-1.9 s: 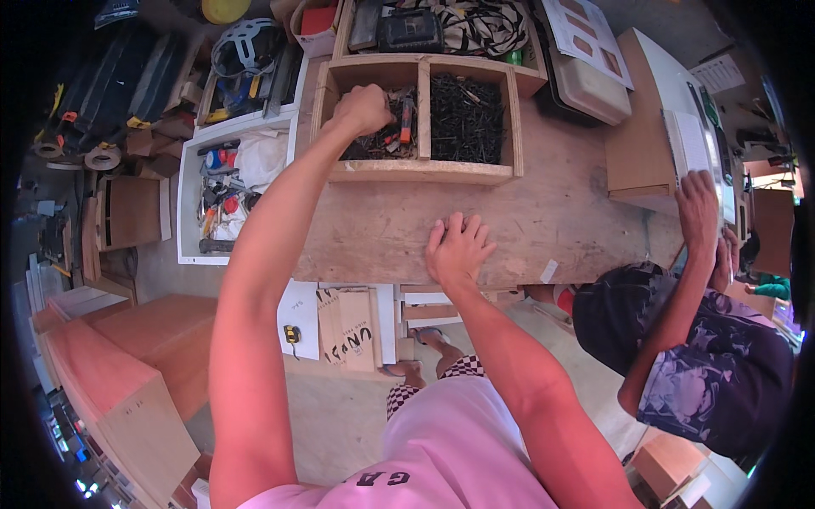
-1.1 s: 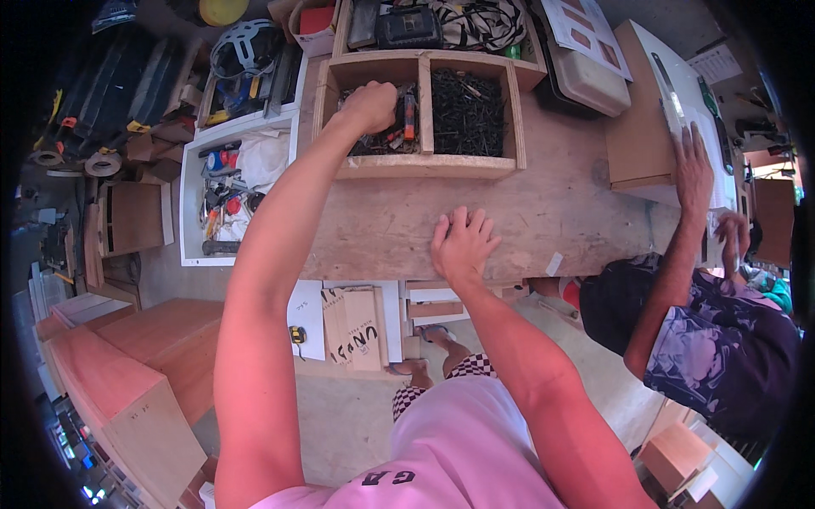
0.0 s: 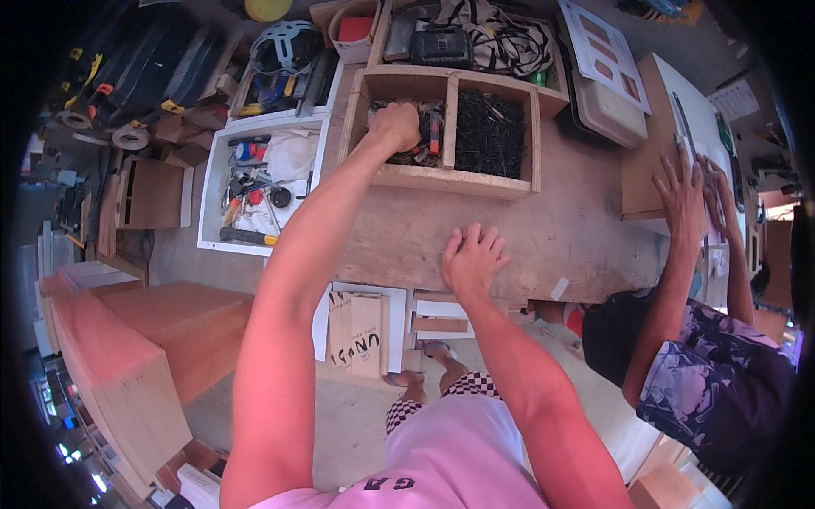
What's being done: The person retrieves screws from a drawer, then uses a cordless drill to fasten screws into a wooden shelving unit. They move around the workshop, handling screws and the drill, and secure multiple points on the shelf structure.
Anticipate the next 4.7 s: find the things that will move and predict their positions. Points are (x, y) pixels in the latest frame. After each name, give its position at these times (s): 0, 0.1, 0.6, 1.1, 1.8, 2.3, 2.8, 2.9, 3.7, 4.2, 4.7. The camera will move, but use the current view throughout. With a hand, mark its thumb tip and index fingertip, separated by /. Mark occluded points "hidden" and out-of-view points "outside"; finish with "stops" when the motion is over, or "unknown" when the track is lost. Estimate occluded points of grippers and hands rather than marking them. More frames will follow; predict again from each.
tangle of clear plastic strips: hidden hidden hidden (502, 395) (502, 395) (571, 353) (606, 348) (635, 343) (664, 444) (662, 487) outside
left hand: (405, 130)/(400, 120) (411, 125)/(403, 116) (288, 375)/(291, 366) outside (553, 474)/(555, 466) (571, 446)/(574, 436) (645, 430)/(641, 421) (665, 428)/(663, 419) outside outside outside
right hand: (458, 234)/(469, 234) (460, 235)/(471, 233) (471, 225)/(484, 225) outside (448, 489)/(448, 485) outside outside outside outside outside outside

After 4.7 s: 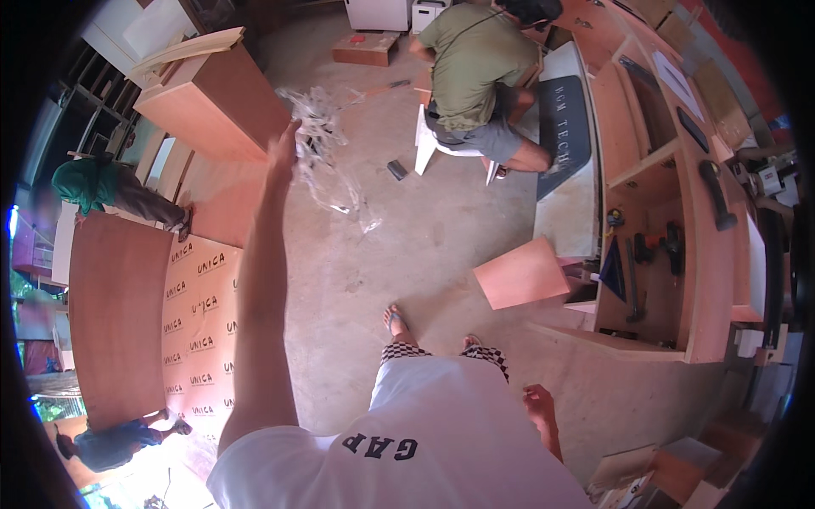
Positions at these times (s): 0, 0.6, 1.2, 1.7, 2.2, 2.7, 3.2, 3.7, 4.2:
bunch of dark screws: hidden (405, 190) (457, 132) (415, 132) hidden hidden hidden hidden hidden
tangle of clear plastic strips: (318, 146) (376, 194) stops
gray and yellow cordless drill: (717, 193) (717, 193) (717, 193) (717, 193) (709, 182) (500, 7) (294, 34) (316, 3) outside
left hand: (294, 123)/(296, 127) (402, 175)/(430, 176) (459, 119)/(467, 118) (419, 127)/(424, 122) (373, 162)/(374, 162) (325, 108)/(321, 115) (278, 16)/(296, 18) outside/(320, 3) outside
right hand: (525, 397)/(527, 390) (430, 184)/(428, 177) (472, 128)/(474, 118) (703, 194)/(719, 180) (709, 197)/(720, 188) (481, 8)/(498, 5) (287, 42)/(296, 27) (317, 6)/outside outside

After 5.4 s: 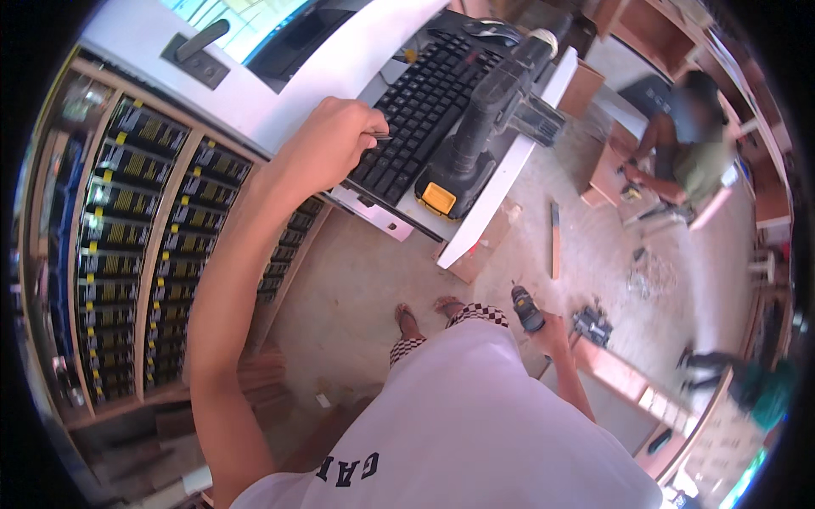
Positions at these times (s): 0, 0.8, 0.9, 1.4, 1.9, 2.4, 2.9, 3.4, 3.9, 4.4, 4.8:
bunch of dark screws: (382, 136) (408, 143) (419, 131) hidden hidden hidden (648, 420) (648, 428) stops
gray and yellow cordless drill: (527, 309) (520, 350) (520, 348) (517, 351) (552, 388) (590, 504) (624, 494) (630, 488) (640, 481) (647, 473) (656, 467)
left hand: (369, 140)/(379, 131) (398, 142)/(403, 136) (406, 135)/(412, 125) (388, 118)/(400, 120) (458, 227)/(433, 239) (530, 389)/(520, 395) (649, 429)/(652, 416) (633, 446)/(648, 444) (646, 433)/(651, 437) (642, 432)/(655, 433) (641, 433)/(662, 426)
right hand: (526, 332)/(531, 319) (505, 369)/(513, 371) (505, 366)/(513, 367) (502, 368)/(509, 369) (527, 394)/(543, 392) (584, 488)/(588, 494) (621, 482)/(627, 484) (621, 483)/(633, 482) (631, 473)/(636, 476) (635, 467)/(642, 466) (639, 469)/(644, 469)

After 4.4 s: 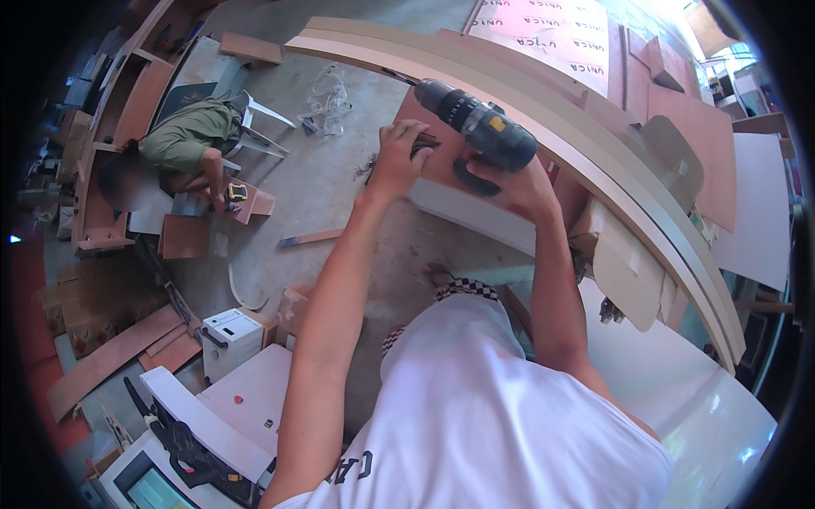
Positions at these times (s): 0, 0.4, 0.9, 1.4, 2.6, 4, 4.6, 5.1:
gray and yellow cordless drill: (484, 130) (467, 116) (456, 178) (442, 161) (455, 156) stops
black cordless blower: (189, 448) (189, 448) (189, 448) (189, 448) (189, 448) (163, 460) (175, 484) (177, 484)
black and yellow battery pack: (237, 484) (237, 484) (237, 484) (237, 484) (237, 484) (226, 499) outside outside
left hand: (428, 154)/(426, 126) (429, 155)/(409, 121) (422, 156)/(409, 121) (409, 153)/(414, 123) (383, 194)/(376, 181) (278, 496)/(266, 489) (283, 495)/(211, 490) (255, 471)/(203, 503)
right hand: (471, 169)/(472, 146) (471, 161)/(475, 140) (485, 210)/(482, 172) (477, 184)/(460, 150) (445, 186)/(440, 169) (181, 461)/(176, 454) (185, 483)/(185, 482) (161, 479)/(175, 473)

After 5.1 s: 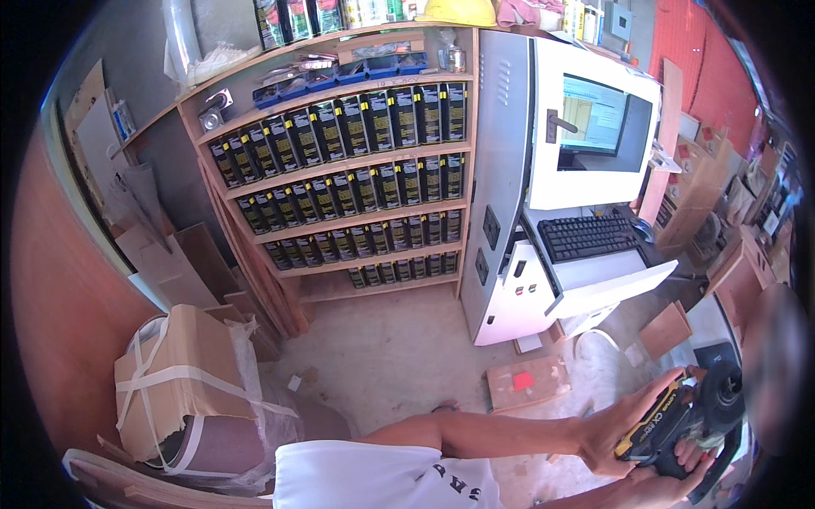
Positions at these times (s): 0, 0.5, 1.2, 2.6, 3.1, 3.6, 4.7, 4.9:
black cordless blower: (707, 410) (714, 419) (714, 389) (678, 342) (641, 233) (625, 239) (619, 248) (619, 248)
black and yellow battery pack: (653, 417) (684, 407) (658, 391) (463, 323) (451, 324) (455, 295) (463, 302) (460, 300)
left hand: (630, 461)/(676, 359) (653, 453)/(708, 347) (639, 434)/(690, 349) (450, 299)/(471, 304) (438, 303)/(448, 304) (452, 275)/(462, 276) (464, 284)/(474, 280) (462, 281)/(471, 277)
right hand: (720, 452)/(706, 460) (717, 464)/(722, 455) (722, 437)/(726, 431) (645, 342)/(669, 337) (616, 222)/(631, 226) (599, 233)/(614, 238) (583, 236)/(604, 250) (580, 236)/(600, 250)

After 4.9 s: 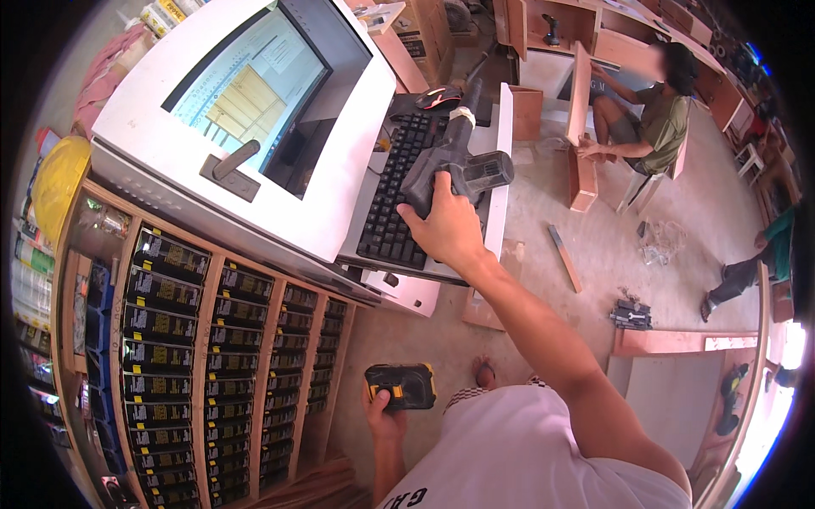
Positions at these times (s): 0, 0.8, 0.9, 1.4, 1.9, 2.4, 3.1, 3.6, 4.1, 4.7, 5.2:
gray and yellow cordless drill: (732, 394) (732, 394) (732, 394) (732, 394) (732, 384) (733, 390) (772, 377) (752, 355) (766, 364) (726, 394) (723, 436)
black cordless blower: (451, 159) (473, 174) (473, 174) (473, 174) (473, 174) (473, 174) (473, 174) (473, 174) (473, 174) (473, 174) hidden
black and yellow battery pack: (400, 386) (438, 352) (468, 348) (625, 342) (633, 356) (608, 348) (671, 308) (666, 310) (693, 336) (702, 374) hidden
left hand: (384, 392)/(381, 370) (417, 343)/(437, 327) (445, 335)/(474, 323) (622, 333)/(634, 318) (627, 356)/(634, 336) (613, 336)/(620, 313) (662, 272)/(680, 277) (662, 265)/(677, 286) (691, 294)/(694, 308) (690, 346)/(690, 348) (720, 357)/(728, 361)
right hand: (405, 210)/(438, 189) (600, 287)/(611, 285) (664, 320)/(669, 324) (714, 403)/(731, 392) (710, 397)/(728, 386) (708, 408)/(726, 388) (740, 377)/(750, 340) (715, 365)/(723, 314) (733, 364)/(746, 308) (708, 400)/(720, 381) (703, 432)/(709, 430)

